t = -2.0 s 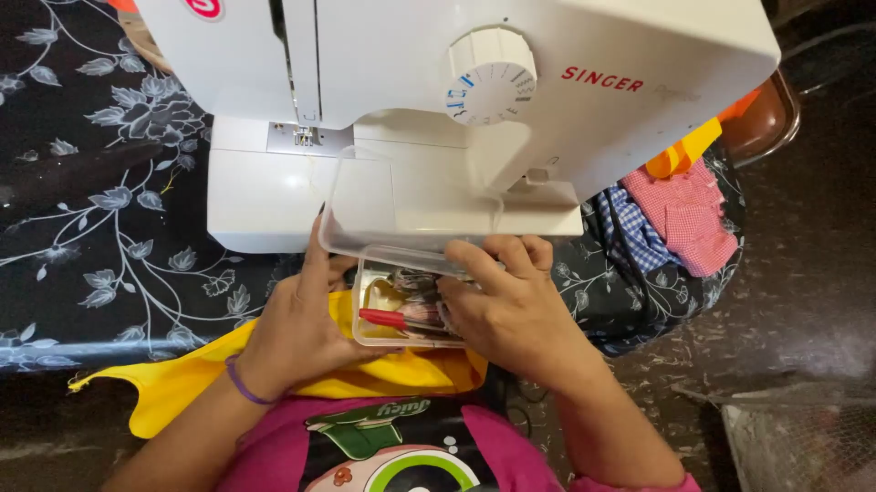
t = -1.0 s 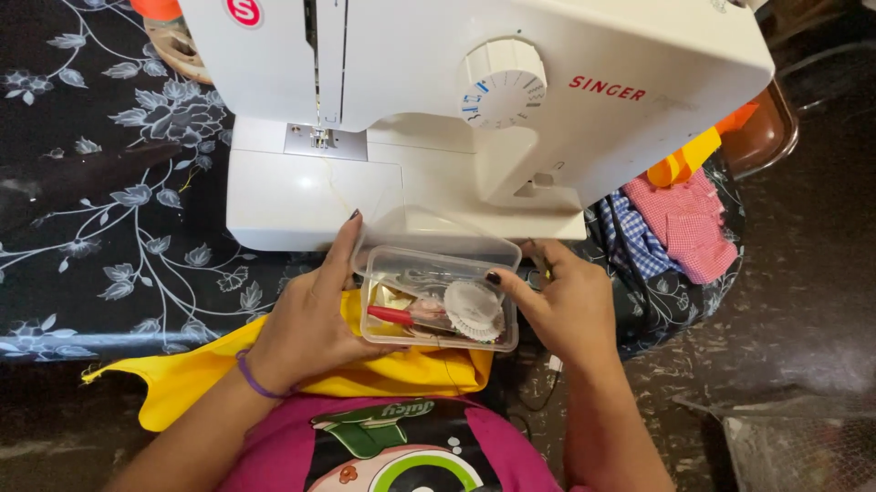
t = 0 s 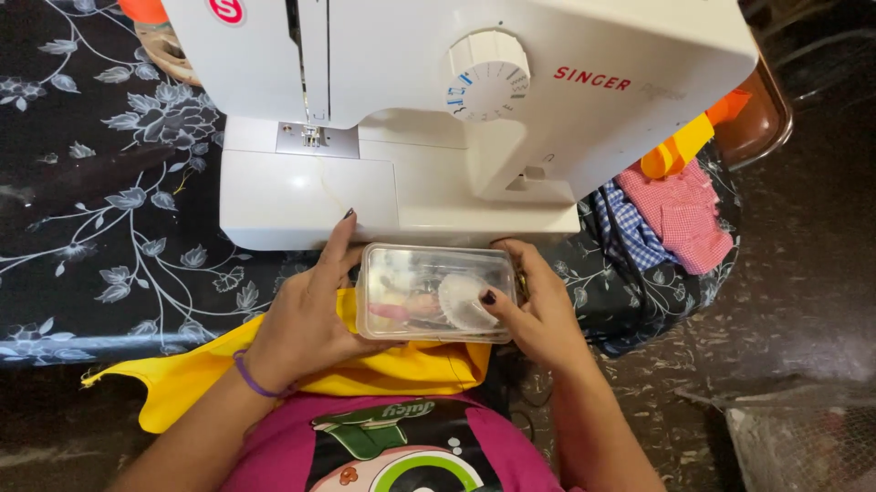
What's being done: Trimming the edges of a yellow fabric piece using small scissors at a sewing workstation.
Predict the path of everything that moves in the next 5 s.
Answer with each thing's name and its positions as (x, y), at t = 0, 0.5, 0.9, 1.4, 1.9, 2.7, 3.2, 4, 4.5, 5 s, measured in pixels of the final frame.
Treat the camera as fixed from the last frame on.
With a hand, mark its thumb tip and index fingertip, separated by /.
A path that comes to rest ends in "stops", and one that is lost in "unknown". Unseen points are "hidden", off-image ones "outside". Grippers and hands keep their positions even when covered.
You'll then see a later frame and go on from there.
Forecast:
clear plastic box with lid: (437, 292) (444, 292) (687, 247) (675, 212) (655, 215) stops
small thread snips: (521, 284) (534, 291) (786, 310) (759, 293) (735, 277) (438, 309) (438, 300) (414, 334) (407, 330) (404, 332)
yellow fabric piece: (364, 370) (364, 370) (364, 370) (379, 353) (367, 355) (357, 350) (353, 346) (344, 350) stops
left hand: (401, 340)/(348, 214) (402, 354)/(354, 217) (397, 327)/(369, 226) (366, 323)/(356, 281) (353, 326)/(352, 321) (391, 343)/(396, 348) (388, 335)/(393, 330) (383, 339)/(382, 345) stops
right hand: (486, 292)/(493, 249) (487, 343)/(497, 283) (706, 319)/(760, 274) (657, 251)/(703, 223) (727, 276)/(724, 257) (404, 321)/(419, 344) (411, 313)/(415, 333) (426, 336)/(427, 327) (417, 331)/(420, 326) (411, 330)/(419, 333)

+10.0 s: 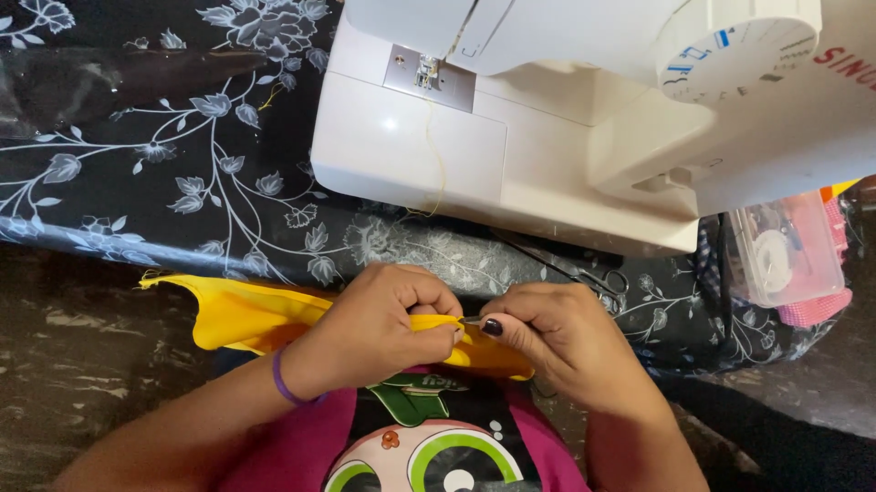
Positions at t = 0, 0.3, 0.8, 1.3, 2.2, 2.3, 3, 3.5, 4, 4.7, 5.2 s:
small thread snips: (474, 321) (475, 322) (470, 319) (470, 316) (471, 320) (469, 317) (469, 318) (469, 315) (466, 320) (495, 327) (464, 337)
left hand: (451, 332)/(450, 336) (451, 331)/(450, 335) (447, 329)/(446, 333) (448, 325)/(449, 331) (447, 325)/(453, 334) (446, 326)/(451, 334) (447, 326)/(450, 334) (449, 327)/(450, 335) (448, 332)/(453, 336) (450, 336)/(427, 336) (469, 337)/(408, 327)
right hand: (488, 321)/(482, 328) (491, 323)/(485, 327) (484, 320)/(481, 331) (488, 312)/(490, 342) (485, 324)/(471, 321) (485, 320)/(472, 321) (481, 323)/(476, 315) (484, 319)/(479, 321) (478, 324)/(477, 323) (476, 327)/(467, 313) (467, 324)/(465, 315)

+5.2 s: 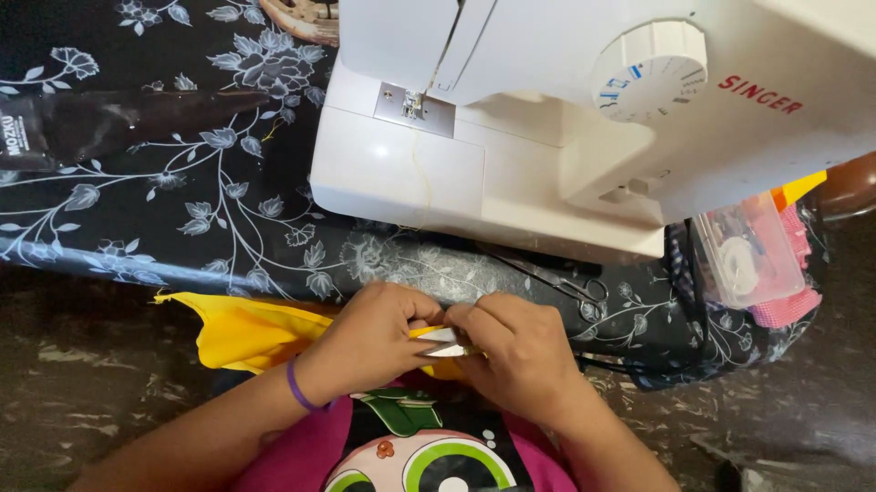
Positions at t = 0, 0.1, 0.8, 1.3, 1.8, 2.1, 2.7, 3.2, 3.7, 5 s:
small thread snips: (453, 343) (462, 333) (479, 324) (481, 331) (469, 324) (468, 322) (468, 322) (472, 325) (469, 324) (465, 323)
yellow fabric piece: (418, 332) (416, 322) (414, 321) (406, 312) (411, 314) stops
left hand: (459, 345)/(401, 337) (442, 334)/(433, 337) (441, 332)/(450, 332) (439, 318)/(443, 323) (447, 322)/(453, 325) stops
right hand: (456, 332)/(454, 322) (470, 334)/(462, 315) (475, 323)/(462, 327) (490, 340)/(485, 329) (478, 330)/(478, 328) (474, 328)/(479, 328) (474, 328)/(477, 324) (483, 330)/(479, 326) (478, 330)/(477, 329) (473, 329)/(475, 323)

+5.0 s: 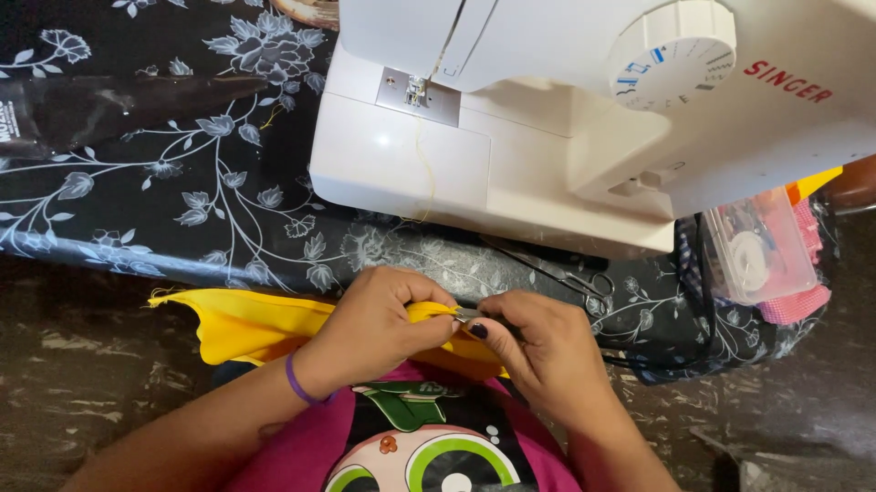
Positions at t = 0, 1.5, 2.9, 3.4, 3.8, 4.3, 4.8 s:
small thread snips: (469, 316) (467, 319) (504, 305) (477, 319) stops
right hand: (478, 323)/(479, 316) (477, 321)/(475, 321) (492, 314)/(481, 314) (488, 329)/(493, 329) stops

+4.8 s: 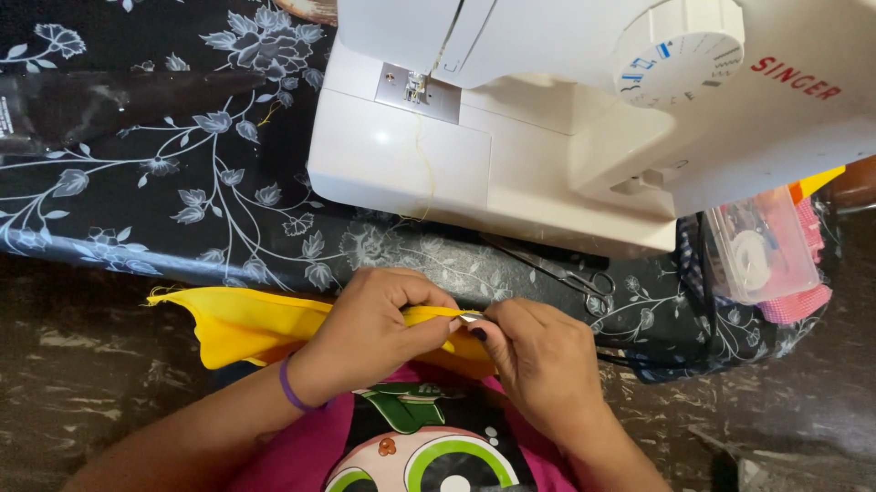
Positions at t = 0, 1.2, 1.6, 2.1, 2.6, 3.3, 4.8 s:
small thread snips: (472, 317) (512, 331) (469, 342) (498, 304) (499, 304) (484, 328) (483, 327)
yellow fabric piece: (416, 314) (416, 310) (418, 316) (416, 316) (429, 345) (412, 324) (416, 325)
left hand: (455, 319)/(459, 324) (454, 317)/(457, 320) (449, 324)/(445, 337) (451, 326)/(455, 325) (446, 320)/(453, 337) (450, 323)/(459, 330) (449, 326)/(462, 335)
right hand: (476, 325)/(493, 333) (493, 333)/(493, 323) (445, 329)/(468, 308) (470, 309)/(460, 320) (472, 306)/(465, 320) (486, 341)/(494, 334) (487, 334)/(489, 343)

